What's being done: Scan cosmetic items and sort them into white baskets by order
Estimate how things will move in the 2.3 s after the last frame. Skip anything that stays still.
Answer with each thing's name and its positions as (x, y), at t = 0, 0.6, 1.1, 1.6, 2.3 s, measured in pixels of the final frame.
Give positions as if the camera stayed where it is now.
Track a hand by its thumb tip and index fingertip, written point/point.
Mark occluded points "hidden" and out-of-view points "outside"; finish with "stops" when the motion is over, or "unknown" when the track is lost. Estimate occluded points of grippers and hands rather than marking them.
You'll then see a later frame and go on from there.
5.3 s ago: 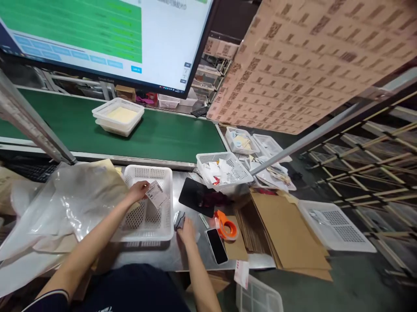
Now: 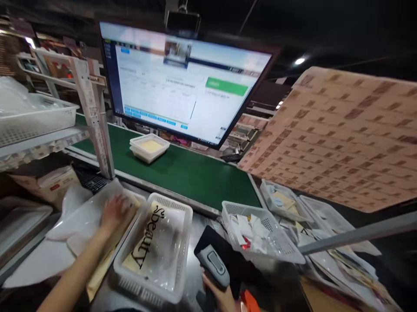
gray handheld barcode scanner: (214, 264) (188, 245) (191, 229) (223, 256) (185, 236)
frosted white and yellow product bag: (104, 225) (111, 221) (141, 213) (156, 240) (156, 240)
frosted white and yellow product bag: hidden hidden (84, 228) (84, 228) (99, 209)
left hand: (127, 211)/(127, 204) (116, 203)/(114, 202) (127, 212)/(127, 206) (141, 223)/(140, 213) (92, 202)/(83, 206)
right hand: (202, 271)/(205, 280) (176, 257)/(179, 245) (181, 240)/(184, 223) (208, 262)/(209, 251) (175, 246)/(179, 233)

